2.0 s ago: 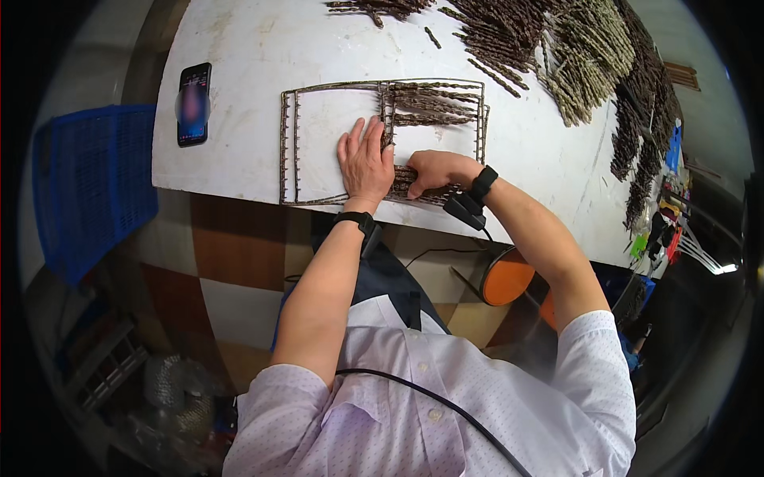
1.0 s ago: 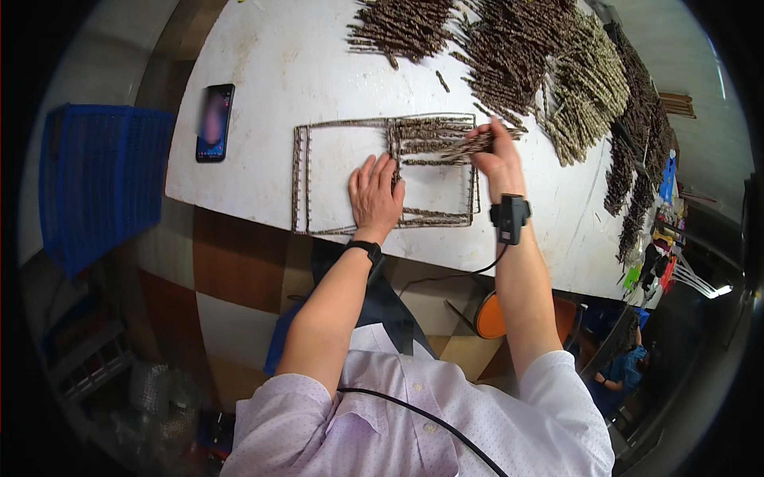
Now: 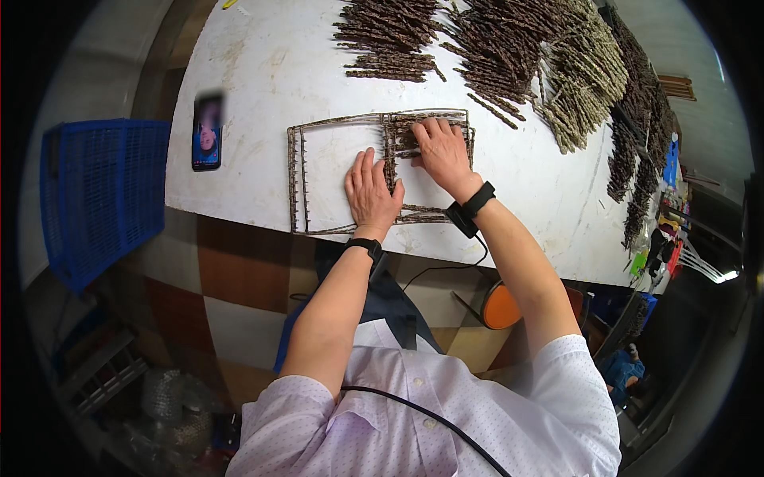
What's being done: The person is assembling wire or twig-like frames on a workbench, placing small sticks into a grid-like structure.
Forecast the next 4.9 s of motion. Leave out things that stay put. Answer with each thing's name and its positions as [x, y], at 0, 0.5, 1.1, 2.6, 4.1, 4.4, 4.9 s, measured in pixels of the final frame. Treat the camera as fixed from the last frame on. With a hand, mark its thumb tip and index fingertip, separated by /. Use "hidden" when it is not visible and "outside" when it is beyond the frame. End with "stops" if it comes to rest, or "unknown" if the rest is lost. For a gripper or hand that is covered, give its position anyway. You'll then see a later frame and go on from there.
stack of bare wire frames: [382, 172] [387, 172] hidden [385, 171] [387, 164] [383, 156] [380, 153]
bunch of brown twisted sticks: [424, 137] [423, 139] [450, 127] [415, 107] [433, 11] hidden hidden
right hand: [419, 158]/[417, 130] [423, 146]/[421, 142] [459, 127]/[461, 127] [422, 112]/[416, 104] [452, 5]/[441, 11] [443, 44]/[441, 44] [429, 112]/[427, 112]

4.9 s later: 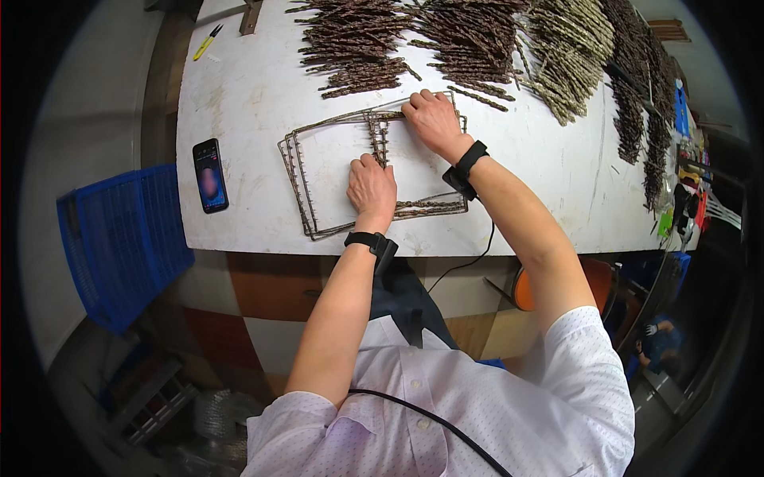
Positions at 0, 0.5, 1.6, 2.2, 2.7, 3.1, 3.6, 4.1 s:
stack of bare wire frames: [375, 163] [373, 168] [416, 198] [341, 178] [292, 136] [187, 127] [213, 153] [448, 157]
small bunch of brown twisted sticks: [429, 207] [429, 207] [443, 284] [418, 254] [387, 224] [433, 126] [392, 39] hidden
left hand: [389, 168]/[371, 164] [382, 165]/[366, 159] [411, 199]/[397, 188] [338, 167]/[322, 165] [280, 122]/[268, 120] [188, 125]/[186, 134] [213, 167]/[201, 170] [433, 176]/[420, 143]
right hand: [414, 114]/[412, 114] [413, 104]/[411, 102] [405, 264]/[406, 272] [382, 233]/[400, 239] [345, 207]/[360, 218] [434, 87]/[426, 97] [411, 28]/[398, 32] [527, 243]/[495, 229]

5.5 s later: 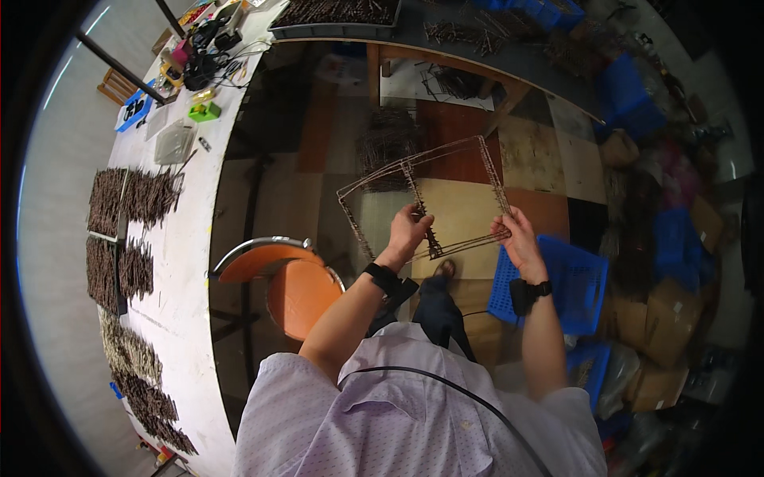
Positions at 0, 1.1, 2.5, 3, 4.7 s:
stack of bare wire frames: [420, 200] [394, 137] hidden hidden hidden
stack of stick-filled wire frames: hidden [563, 51] [573, 60] [581, 53] [559, 81]
left hand: [431, 217]/[419, 208] [413, 156]/[411, 161] [566, 92]/[564, 94] [568, 88]/[566, 89] [526, 84]/[518, 72]
right hand: [506, 216]/[502, 208] [529, 141]/[527, 142] [566, 49]/[566, 41] [583, 47]/[580, 41] [575, 106]/[576, 99]

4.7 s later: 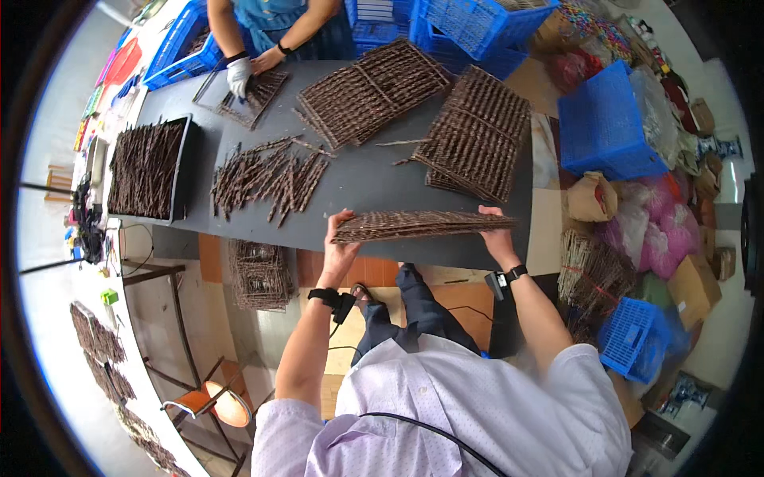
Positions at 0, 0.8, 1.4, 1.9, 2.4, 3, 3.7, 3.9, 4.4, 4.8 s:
stack of stick-filled wire frames: [420, 224] [403, 227] [277, 359] [250, 441] outside outside [192, 476] [184, 468] [170, 461] [171, 462]
left hand: [361, 235]/[348, 215] [341, 258]/[334, 250] [269, 395]/[254, 393] [278, 460]/[275, 461] outside outside outside outside [176, 473]/[176, 469] [178, 474]/[179, 472]
right hand: [475, 225]/[482, 212] [458, 225]/[465, 207] [297, 301]/[298, 271] [220, 408]/[214, 390] [211, 456]/[209, 450] [209, 467]/[207, 461] [178, 458]/[179, 455] [170, 449]/[171, 446] [160, 445]/[158, 435] [161, 446]/[161, 440]

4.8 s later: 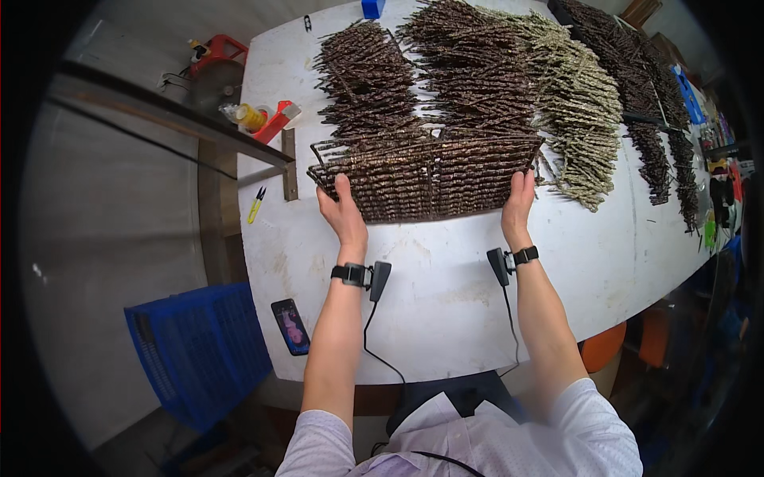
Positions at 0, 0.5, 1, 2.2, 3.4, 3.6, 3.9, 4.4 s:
stack of stick-filled wire frames: [430, 176] [442, 306] [440, 298] [440, 301] stops
left hand: [338, 174]/[334, 171] [388, 308]/[359, 308] unknown
right hand: [518, 171]/[516, 167] [507, 281]/[514, 275] [503, 244]/[510, 246] [508, 259]/[514, 262] [480, 312]/[453, 271] [479, 311]/[450, 269] [483, 307]/[452, 268] [481, 304]/[446, 273]

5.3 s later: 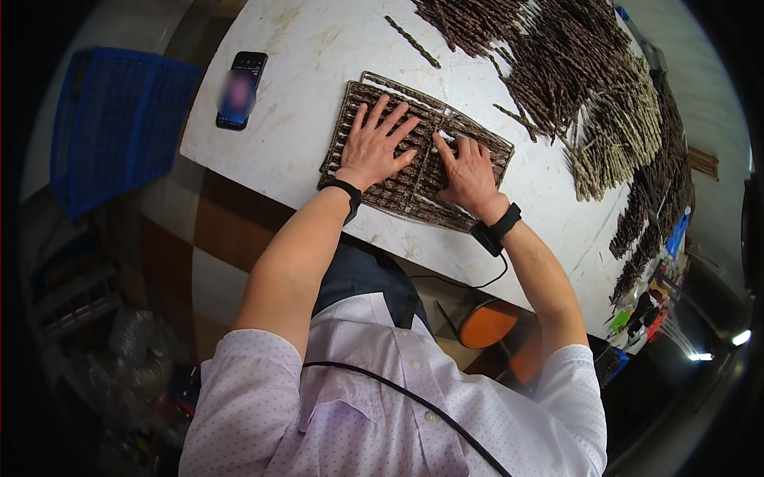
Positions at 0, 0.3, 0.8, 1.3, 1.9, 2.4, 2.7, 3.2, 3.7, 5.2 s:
thick bunch of brown twisted sticks: [463, 165] [463, 173] [456, 182] [497, 163] [521, 141] outside outside hidden hidden hidden
right hand: [444, 195]/[437, 135] [442, 200]/[443, 151] [446, 190]/[446, 172] [483, 174]/[493, 151] [549, 137]/[543, 134] outside [529, 20]/[519, 21] [435, 220]/[452, 178] [435, 225]/[452, 174] [432, 222]/[438, 199]

